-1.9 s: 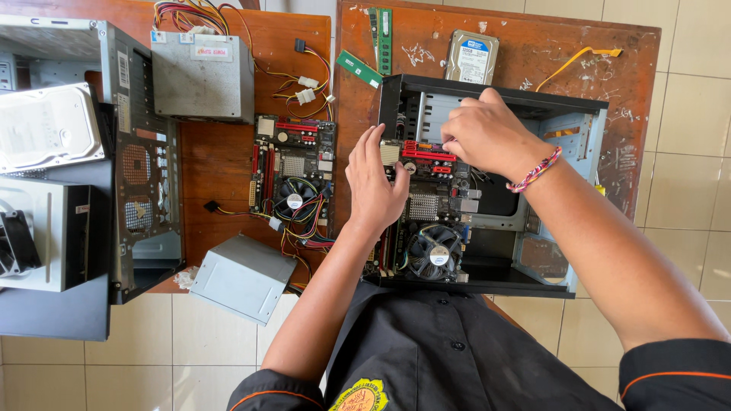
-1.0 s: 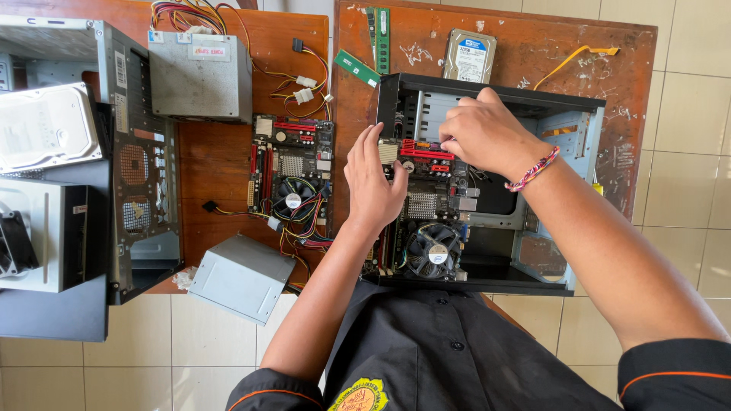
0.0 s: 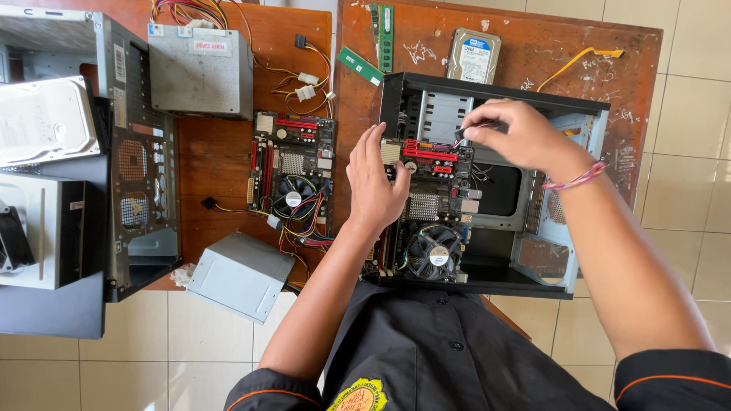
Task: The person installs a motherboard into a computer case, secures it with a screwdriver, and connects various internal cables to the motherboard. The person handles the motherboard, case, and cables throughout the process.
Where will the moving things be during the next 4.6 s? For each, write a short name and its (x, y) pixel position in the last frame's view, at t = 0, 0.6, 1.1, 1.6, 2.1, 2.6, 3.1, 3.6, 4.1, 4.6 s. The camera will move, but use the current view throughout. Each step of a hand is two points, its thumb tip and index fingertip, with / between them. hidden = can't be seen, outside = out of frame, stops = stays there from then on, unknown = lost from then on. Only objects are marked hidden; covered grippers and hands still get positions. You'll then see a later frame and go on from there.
bundle of thin multicolored case wires with connectors: (466, 135) (477, 143) (476, 133) (460, 140) (458, 140) (457, 147) (460, 138) (456, 147) (463, 135) (462, 131)
right hand: (467, 135)/(465, 131) (504, 131)/(493, 140) (470, 134)/(468, 126) (446, 142)/(448, 142) (444, 143)/(450, 145) (444, 146)/(457, 149) (446, 144)/(452, 144) (443, 146)/(456, 148) (449, 141)/(454, 140) (455, 136)/(451, 138)

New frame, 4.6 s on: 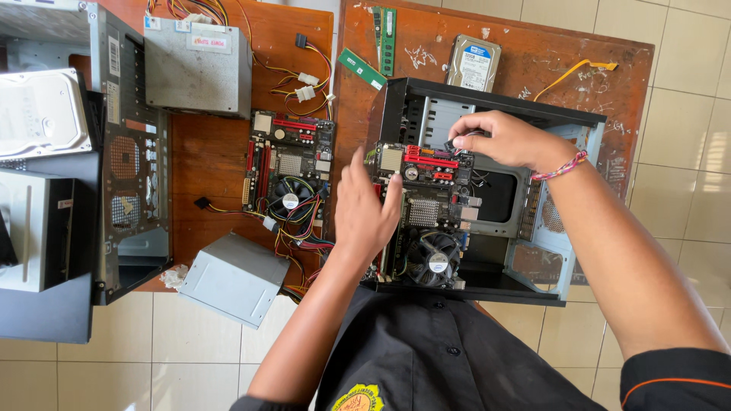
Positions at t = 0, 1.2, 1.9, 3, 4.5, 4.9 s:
black and red motherboard with CPU fan: (421, 215) (443, 221) (452, 225) (446, 224) (424, 218) (424, 217)
bundle of thin multicolored case wires with connectors: (464, 138) (481, 150) (480, 156) (485, 159) (495, 167) (494, 163)
left hand: (393, 180)/(365, 145) (450, 232)/(417, 225) (464, 241)/(433, 230) (451, 241)/(420, 228) (391, 202)/(363, 196) (473, 200)/(473, 183)
right hand: (457, 143)/(452, 144) (492, 145)/(491, 143) (479, 154)/(479, 151) (475, 154)/(477, 152) (519, 148)/(505, 149) (509, 147)/(496, 150)

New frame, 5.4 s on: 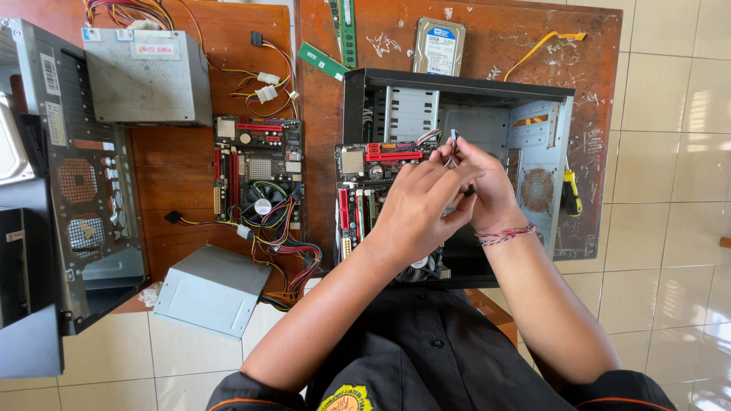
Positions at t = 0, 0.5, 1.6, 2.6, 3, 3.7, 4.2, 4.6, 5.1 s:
bundle of thin multicolored case wires with connectors: (451, 154) (457, 160) (433, 148) (420, 135) (420, 136) (423, 142) (427, 141) (442, 127) (440, 124)
left hand: (468, 194)/(477, 175) (471, 199)/(480, 183) (387, 195)/(386, 157) (398, 202)/(381, 155) (397, 203)/(383, 156) (395, 204)/(382, 154) (402, 191)/(392, 142) (411, 181)/(397, 148) (411, 179)/(395, 147)
right hand: (459, 140)/(446, 145) (477, 138)/(468, 142) (426, 133)/(430, 139) (416, 136)/(430, 150) (415, 138)/(429, 148) (416, 139)/(421, 144) (424, 151)/(422, 144) (418, 145)/(426, 145) (415, 152)/(424, 149)

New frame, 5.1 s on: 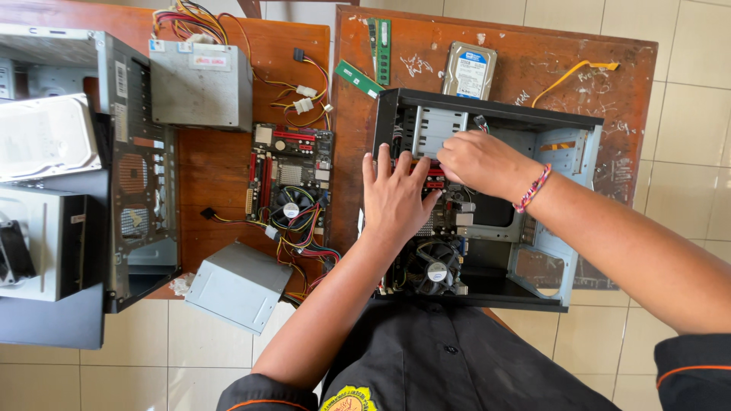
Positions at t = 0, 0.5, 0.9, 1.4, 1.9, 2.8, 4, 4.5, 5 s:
bundle of thin multicolored case wires with connectors: (468, 143) (464, 151) (453, 163) (445, 164) (446, 164) (493, 130) (467, 131) (453, 123) (448, 121)
left hand: (437, 193)/(423, 162) (437, 195)/(425, 163) (436, 188)/(426, 161) (446, 163)/(437, 168) (441, 169)/(435, 167) (441, 173)/(436, 167) (448, 139)/(451, 133) (437, 121)/(438, 114) (436, 122)/(437, 115)
right hand: (442, 167)/(451, 165) (452, 163)/(459, 170) (450, 162)/(452, 163) (451, 167)/(452, 164) (455, 161)/(455, 164) (489, 138)/(496, 136) (495, 132)/(495, 102) (458, 159)/(458, 166) (450, 161)/(456, 164)

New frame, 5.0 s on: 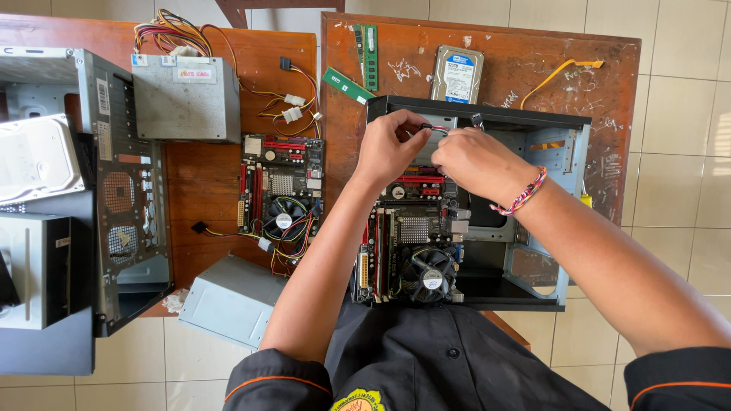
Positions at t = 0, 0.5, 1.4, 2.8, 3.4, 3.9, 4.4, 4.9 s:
bundle of thin multicolored case wires with connectors: (436, 129) (436, 129) (436, 130) (471, 147) (537, 142) (512, 179) (514, 185) (495, 177)
left hand: (424, 131)/(425, 124) (423, 133)/(424, 125) (423, 132)/(423, 126) (432, 141)/(431, 135) (448, 189)/(447, 201) (472, 171)/(460, 165) (501, 188)/(489, 179) (502, 199)/(499, 179)
right hand: (440, 169)/(446, 171) (442, 166)/(445, 172) (440, 166)/(448, 176) (501, 128)/(497, 119) (663, 130)/(668, 122) (545, 233)/(545, 224) (523, 242)/(515, 237) (497, 185)/(490, 175)

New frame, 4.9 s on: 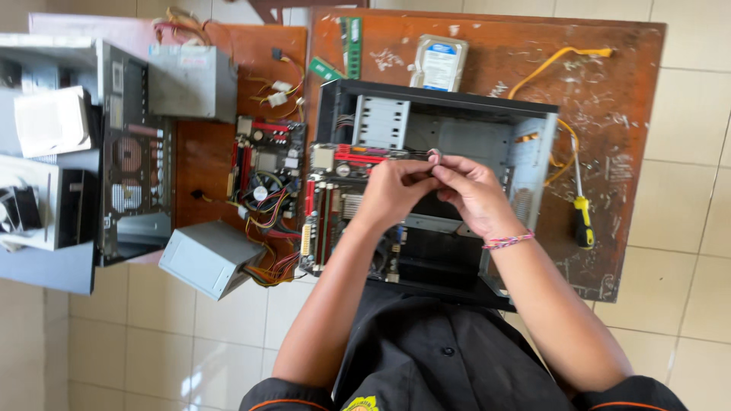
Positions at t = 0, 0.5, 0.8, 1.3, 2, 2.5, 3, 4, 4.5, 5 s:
bundle of thin multicolored case wires with connectors: (433, 160) (393, 138) stops
left hand: (437, 182)/(437, 162) (366, 178)/(364, 151) stops
right hand: (432, 167)/(431, 158) (385, 149)/(389, 143) (379, 148)/(386, 144) (380, 152)/(381, 147) (386, 156)/(384, 150) (385, 158)/(386, 152) (390, 157)/(389, 151) stops

